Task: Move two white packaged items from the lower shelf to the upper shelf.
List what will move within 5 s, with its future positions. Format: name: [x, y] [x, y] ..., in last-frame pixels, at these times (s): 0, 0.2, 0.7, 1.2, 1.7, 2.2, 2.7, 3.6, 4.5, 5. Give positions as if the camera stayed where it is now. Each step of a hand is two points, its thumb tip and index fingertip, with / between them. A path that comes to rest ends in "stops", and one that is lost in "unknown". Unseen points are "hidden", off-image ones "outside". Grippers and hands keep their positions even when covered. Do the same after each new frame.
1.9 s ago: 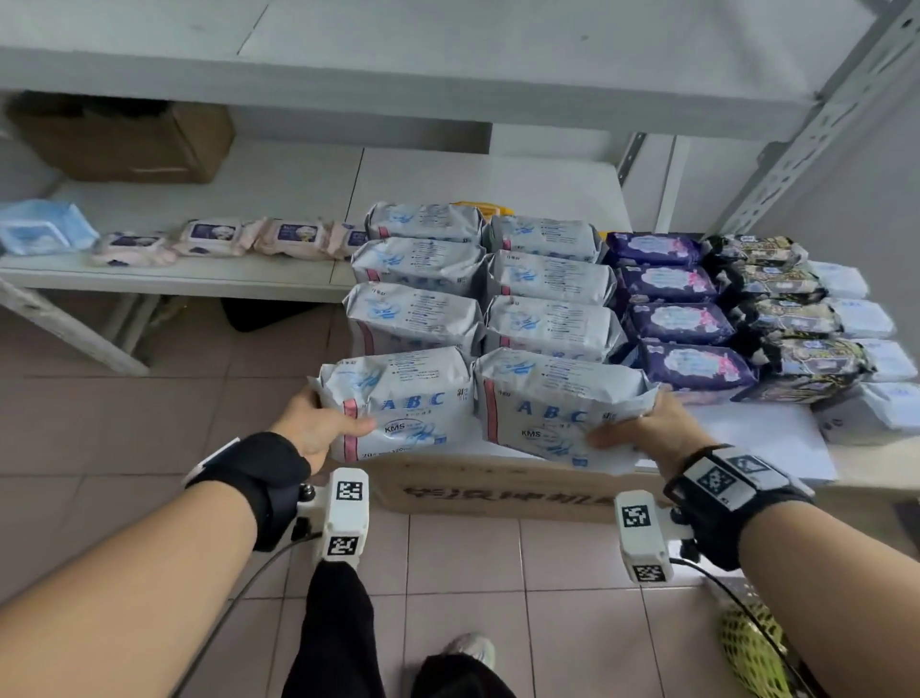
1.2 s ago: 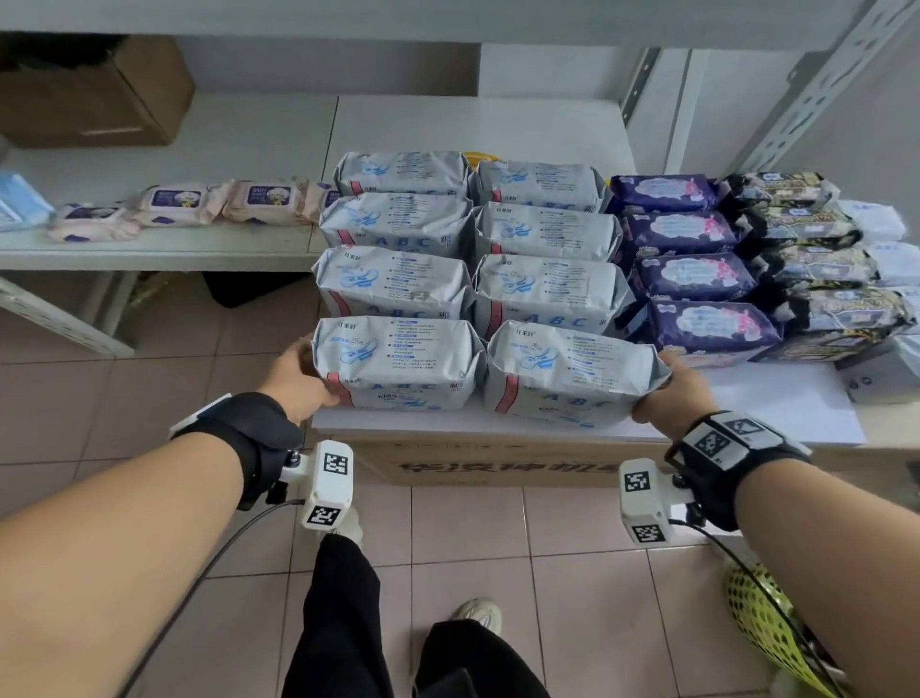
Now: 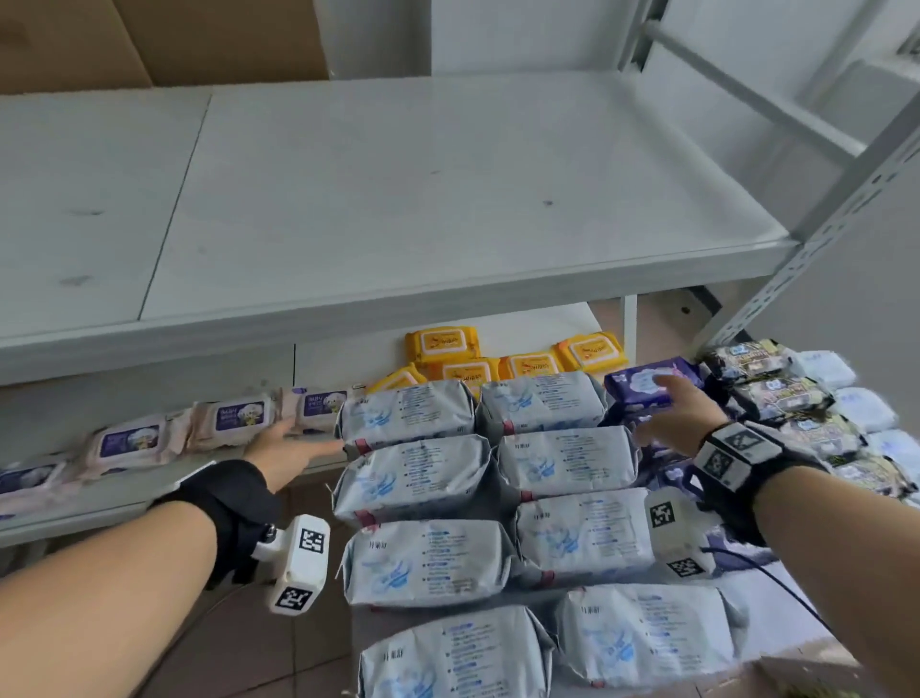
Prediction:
white ABC pad pack: [407, 413] [407, 413] [412, 412] [402, 406] [386, 408] [341, 372] [300, 411] outside outside outside
white ABC pad pack: [545, 403] [545, 403] [539, 403] [524, 391] [511, 393] [483, 353] [463, 384] [123, 268] outside outside
left hand: [344, 446]/[299, 421] [368, 439]/[324, 404] [382, 462]/[369, 416] [370, 432]/[366, 408] [360, 427]/[356, 410] [319, 377]/[320, 381] [266, 397]/[270, 424] outside outside outside
right hand: [636, 438]/[651, 383] [611, 421]/[620, 358] [589, 428]/[571, 377] [557, 396]/[553, 371] [536, 398]/[539, 371] [503, 340]/[510, 342] [501, 374]/[501, 373] [274, 246]/[234, 230] outside outside

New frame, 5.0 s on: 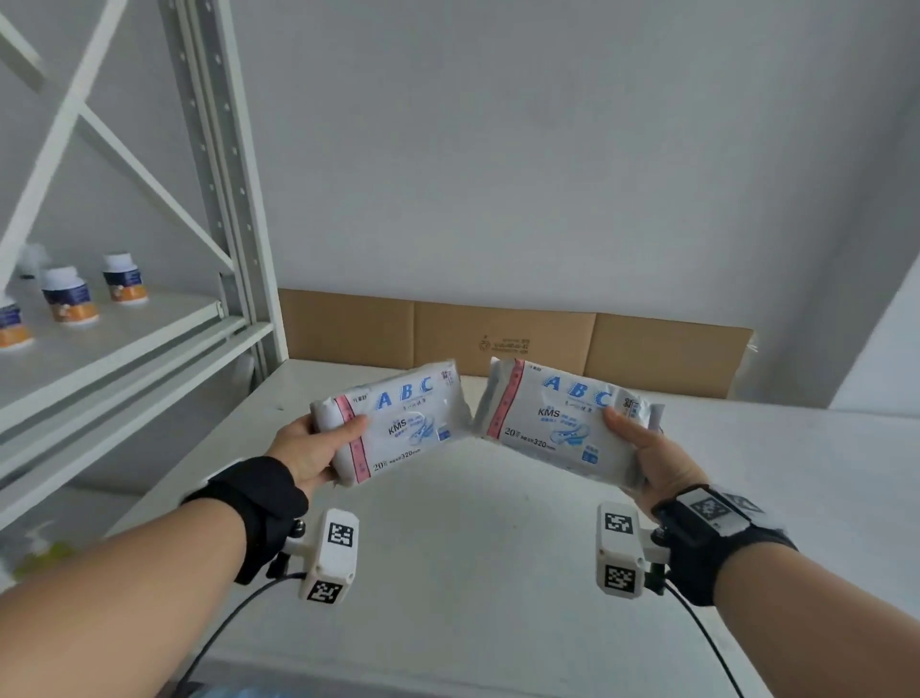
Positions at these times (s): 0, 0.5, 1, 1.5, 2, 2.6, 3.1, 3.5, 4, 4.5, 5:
white ABC pad pack: [394, 420] [387, 397] [393, 384] [395, 387] [392, 374] [383, 368] stops
white ABC pad pack: [566, 420] [526, 392] [507, 383] stops
left hand: [368, 421]/[359, 417] [358, 392]/[358, 374] [349, 381]/[364, 354] [343, 381]/[361, 358] [367, 336]/[343, 331] [791, 497]/[751, 448] outside outside outside outside outside
right hand: [597, 415]/[594, 412] [554, 401]/[551, 375] [551, 402]/[538, 358] [545, 410]/[535, 363] [554, 419]/[564, 401] outside outside outside outside outside outside

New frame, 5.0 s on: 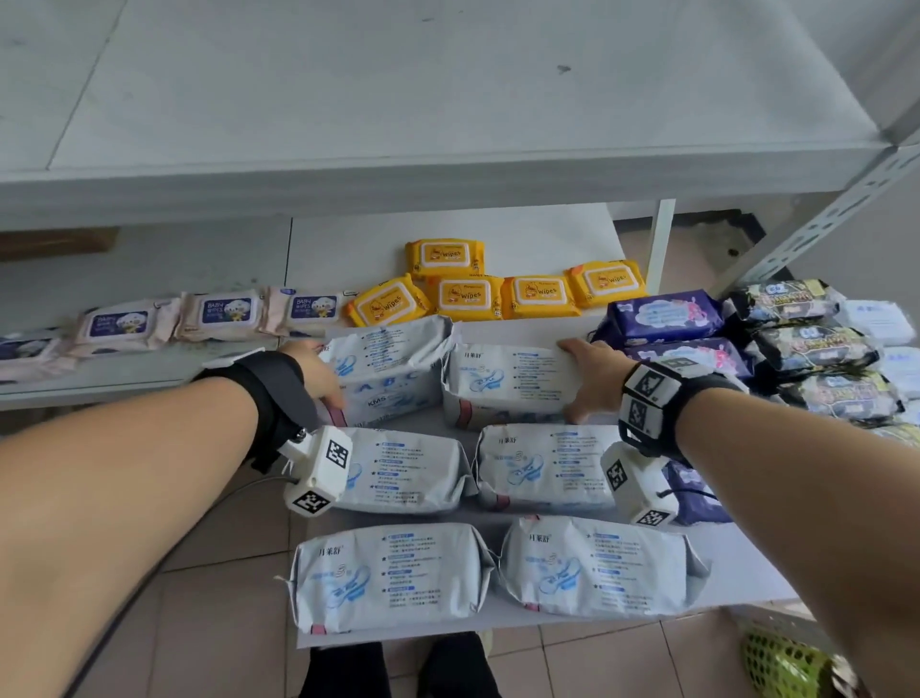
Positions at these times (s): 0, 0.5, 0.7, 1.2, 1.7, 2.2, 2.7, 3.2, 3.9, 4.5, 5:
white ABC pad pack: [385, 368] [365, 350] [367, 349] [319, 330] [162, 372] outside outside outside outside outside outside
white ABC pad pack: [512, 383] [500, 362] [498, 366] [467, 315] [313, 260] outside outside outside outside outside outside
left hand: [347, 410]/[323, 353] [337, 381]/[331, 355] [340, 381]/[325, 341] [288, 356]/[281, 327] [134, 366]/[138, 355] outside outside outside outside outside outside
right hand: [565, 424]/[558, 348] [517, 365]/[547, 347] [515, 373]/[533, 359] [504, 292]/[484, 298] [371, 234]/[337, 233] outside outside outside outside outside outside

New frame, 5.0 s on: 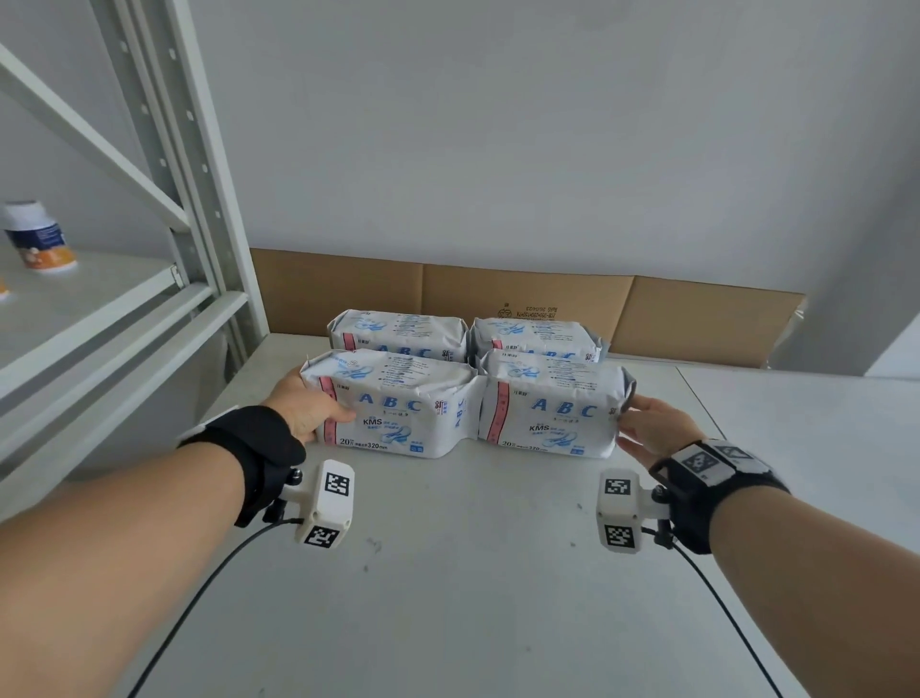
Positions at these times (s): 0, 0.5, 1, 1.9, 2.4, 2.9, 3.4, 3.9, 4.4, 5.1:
left hand: [357, 422]/[353, 379] [377, 430]/[355, 408] [654, 526]/[539, 468] outside outside outside outside outside outside outside
right hand: [608, 426]/[606, 404] [630, 437]/[647, 417] outside outside outside outside outside outside outside outside

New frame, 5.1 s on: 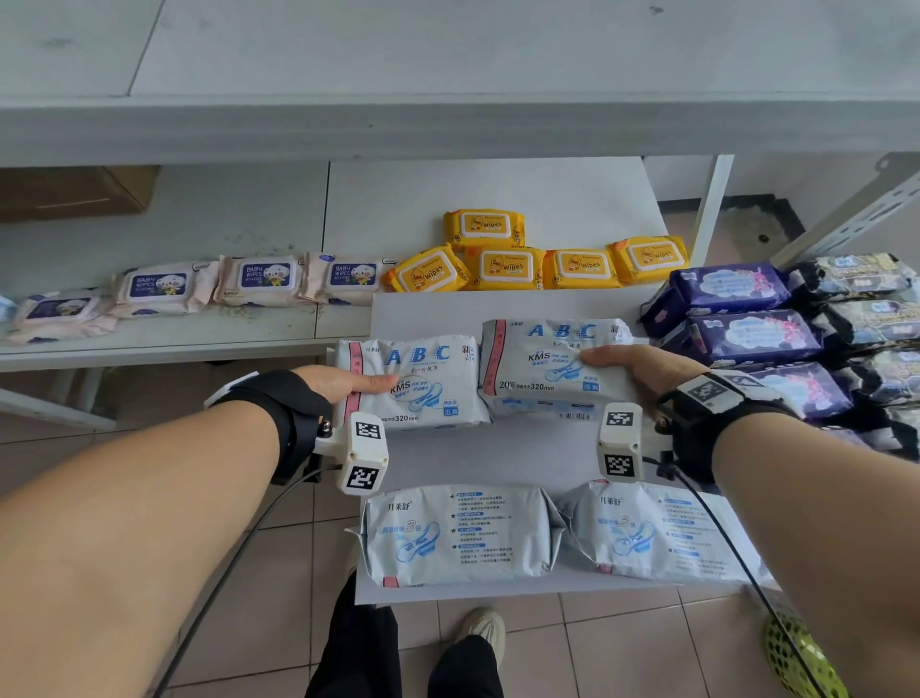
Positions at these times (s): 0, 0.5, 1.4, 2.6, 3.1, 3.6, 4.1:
white ABC pad pack: [411, 381] [411, 369] outside outside outside outside outside
white ABC pad pack: [558, 366] [579, 340] outside outside outside outside outside
left hand: [406, 382]/[371, 392] [386, 360]/[385, 375] outside outside outside outside outside
right hand: [578, 368]/[581, 372] [604, 350]/[601, 345] outside outside outside outside outside

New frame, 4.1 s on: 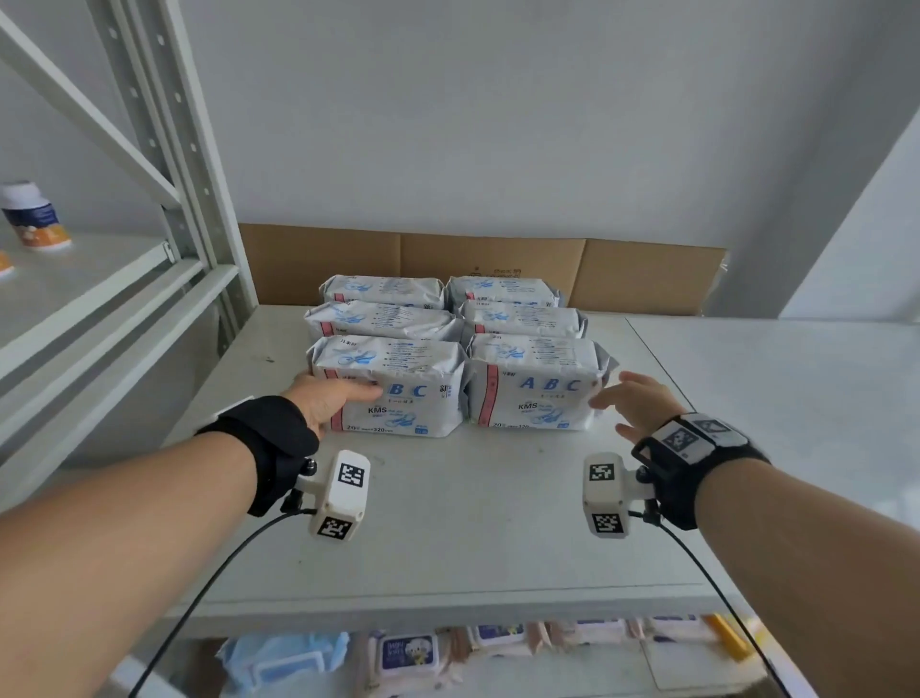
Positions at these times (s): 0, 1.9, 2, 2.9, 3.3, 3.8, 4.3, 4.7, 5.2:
white ABC pad pack: outside outside outside outside outside outside outside [842, 687] [531, 485]
white ABC pad pack: outside outside outside outside outside outside outside outside [672, 432]
right hand: [591, 409]/[612, 381] outside outside outside outside outside outside outside [757, 446]/[688, 413]

